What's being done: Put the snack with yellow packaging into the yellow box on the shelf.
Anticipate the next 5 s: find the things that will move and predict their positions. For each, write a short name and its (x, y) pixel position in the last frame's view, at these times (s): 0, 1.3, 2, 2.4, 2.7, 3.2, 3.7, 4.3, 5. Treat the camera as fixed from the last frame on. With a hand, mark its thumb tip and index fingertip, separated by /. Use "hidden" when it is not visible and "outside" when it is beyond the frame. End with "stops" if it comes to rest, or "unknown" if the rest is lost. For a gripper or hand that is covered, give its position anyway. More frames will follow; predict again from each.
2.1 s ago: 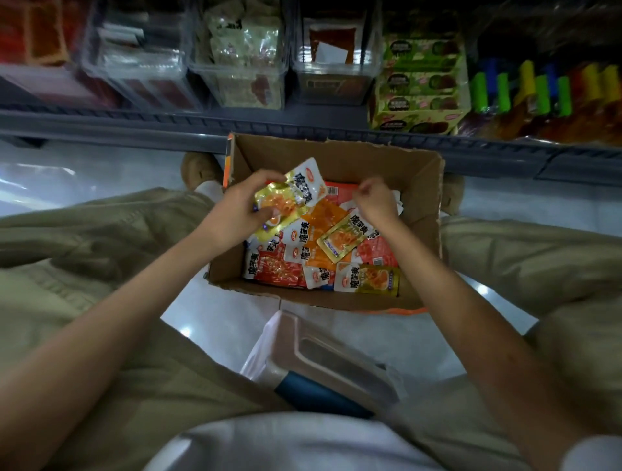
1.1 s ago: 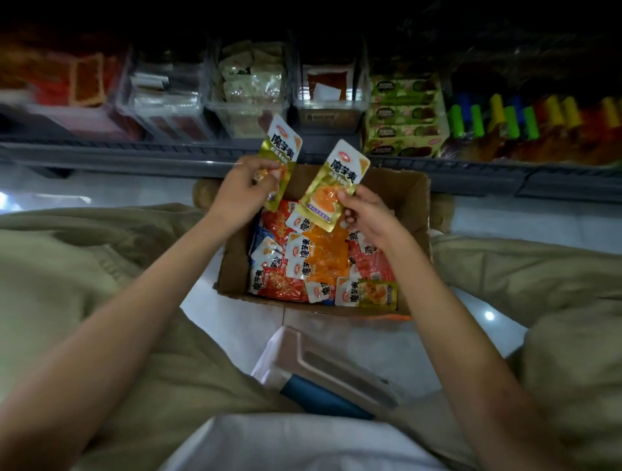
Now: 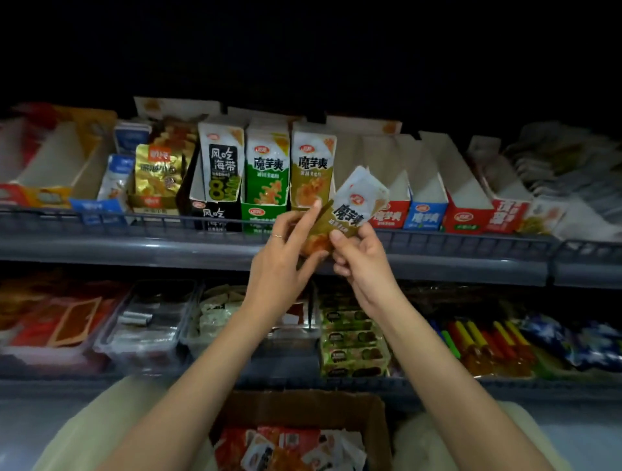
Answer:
yellow snack packet: (347, 211) (310, 168) stops
yellow snack packet: outside outside outside outside outside outside outside (294, 432) (315, 200)
left hand: (326, 249)/(317, 196) (305, 222)/(299, 205) (307, 224)/(299, 205) (302, 226)/(298, 200) (308, 292)/(309, 283) outside outside outside (313, 228)/(294, 184)
right hand: (331, 231)/(335, 218) (315, 169)/(318, 127) (309, 173)/(325, 123) (312, 152)/(331, 114) (331, 251)/(320, 255) outside outside (294, 418)/(289, 413) (311, 202)/(314, 184)

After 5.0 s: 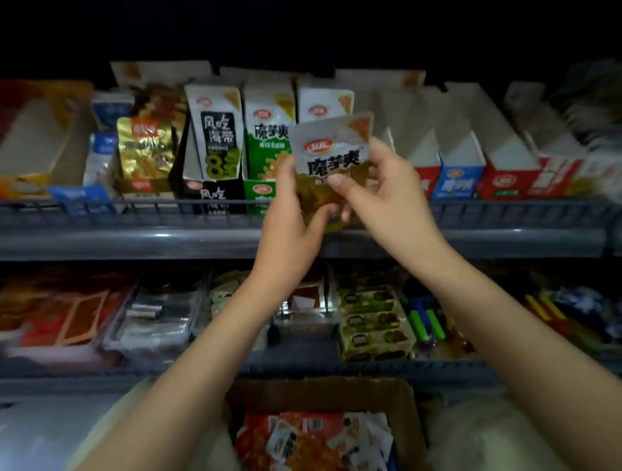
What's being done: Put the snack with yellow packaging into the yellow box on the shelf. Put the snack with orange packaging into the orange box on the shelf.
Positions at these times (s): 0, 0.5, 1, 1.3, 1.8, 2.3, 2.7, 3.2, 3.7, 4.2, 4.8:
yellow snack packet: (332, 169) (331, 116) (322, 132) stops
orange snack packet: (301, 448) (301, 448) (301, 448) (301, 448) (301, 448) (301, 448) (301, 448) (301, 448) (297, 450) (266, 458) (225, 458)
orange display box: (369, 159) (369, 159) (369, 159) (369, 159) (370, 162) (374, 166) (375, 178) stops
left hand: (330, 204)/(305, 152) (333, 190)/(327, 184) (331, 193)/(325, 189) (331, 194)/(323, 189) (320, 184)/(323, 186) (318, 190)/(322, 179) (332, 319)/(329, 318) outside outside/(235, 470) outside (208, 456)/(218, 417)
right hand: (328, 172)/(333, 148) (331, 122)/(338, 100) (329, 142)/(321, 78) (329, 116)/(352, 61) (378, 177)/(350, 182) (372, 201)/(347, 171) (393, 259)/(377, 262) outside outside/(327, 438) outside/(273, 462) outside/(299, 449)

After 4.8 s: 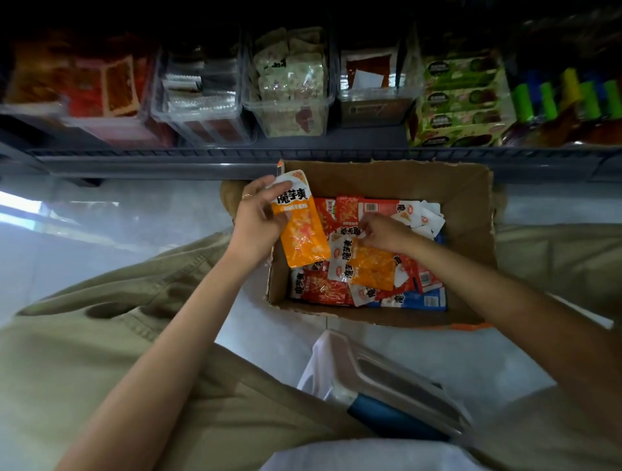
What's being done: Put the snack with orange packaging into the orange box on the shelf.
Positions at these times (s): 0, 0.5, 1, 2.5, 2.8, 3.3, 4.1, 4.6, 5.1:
orange snack packet: (299, 219) (282, 221) (300, 252) hidden hidden hidden hidden hidden hidden
orange snack packet: (361, 252) (367, 241) (333, 224) (312, 213) (381, 155) hidden hidden hidden hidden
orange snack packet: (362, 274) (362, 274) (362, 274) (394, 203) (452, 173) outside hidden hidden outside
left hand: (284, 217)/(290, 186) (270, 219)/(286, 187) (306, 202)/(316, 213) (311, 191)/(314, 170) (391, 125)/(383, 85) outside unknown
right hand: (353, 243)/(359, 224) (380, 252)/(381, 228) (339, 223)/(330, 221) (387, 208)/(382, 198) (431, 188)/(426, 165) (532, 25)/outside unknown

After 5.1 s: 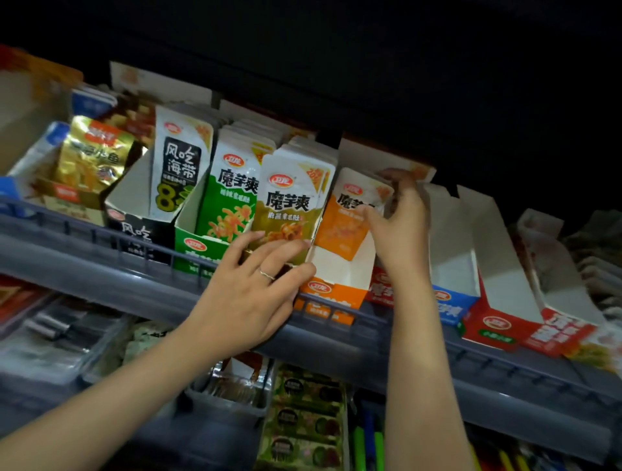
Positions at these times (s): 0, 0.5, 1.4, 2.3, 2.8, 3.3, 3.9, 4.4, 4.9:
red display box: (382, 284) hidden hidden (394, 270) (396, 287) stops
left hand: (293, 281)/(306, 260) (293, 280)/(306, 261) (293, 281)/(306, 261) (294, 280)/(308, 260) (295, 280)/(309, 260) outside/(261, 452) outside outside outside
right hand: (358, 203)/(376, 171) (378, 189)/(393, 170) (345, 236)/(341, 190) (407, 285)/(371, 271) (389, 317)/(360, 313) outside/(309, 470) outside outside outside

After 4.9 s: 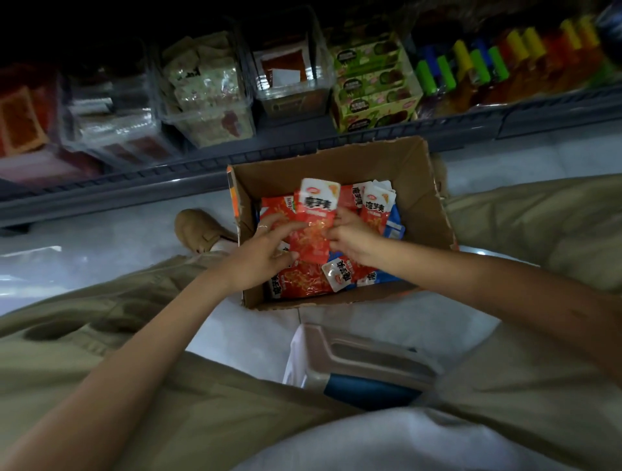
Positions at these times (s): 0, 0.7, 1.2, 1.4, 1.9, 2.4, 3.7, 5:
red snack packet: (315, 219) (274, 209) (277, 225) (285, 218) (362, 114) outside hidden hidden
red snack packet: (375, 211) (372, 212) (356, 224) (325, 214) (360, 106) outside outside hidden
left hand: (297, 254)/(308, 224) (281, 231)/(283, 200) (277, 227)/(285, 212) (288, 203)/(304, 206) (356, 125)/(345, 99) (479, 19)/outside outside outside
right hand: (321, 234)/(318, 213) (356, 241)/(368, 219) (342, 238)/(333, 227) (326, 254)/(324, 241) (369, 126)/(392, 91) outside outside unknown

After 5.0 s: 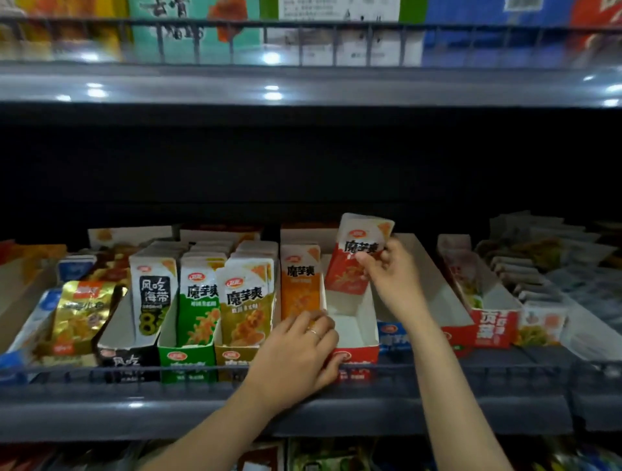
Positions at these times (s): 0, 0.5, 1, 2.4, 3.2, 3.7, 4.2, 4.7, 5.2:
red snack packet: (356, 253) (341, 284) (340, 284) (337, 272) hidden hidden hidden hidden hidden
left hand: (343, 354)/(330, 342) (337, 352)/(324, 340) (336, 352)/(324, 342) (336, 352)/(325, 334) outside outside outside outside outside
right hand: (356, 249)/(362, 238) (346, 270)/(360, 234) (345, 263)/(353, 241) (341, 295)/(333, 306) outside outside outside outside outside

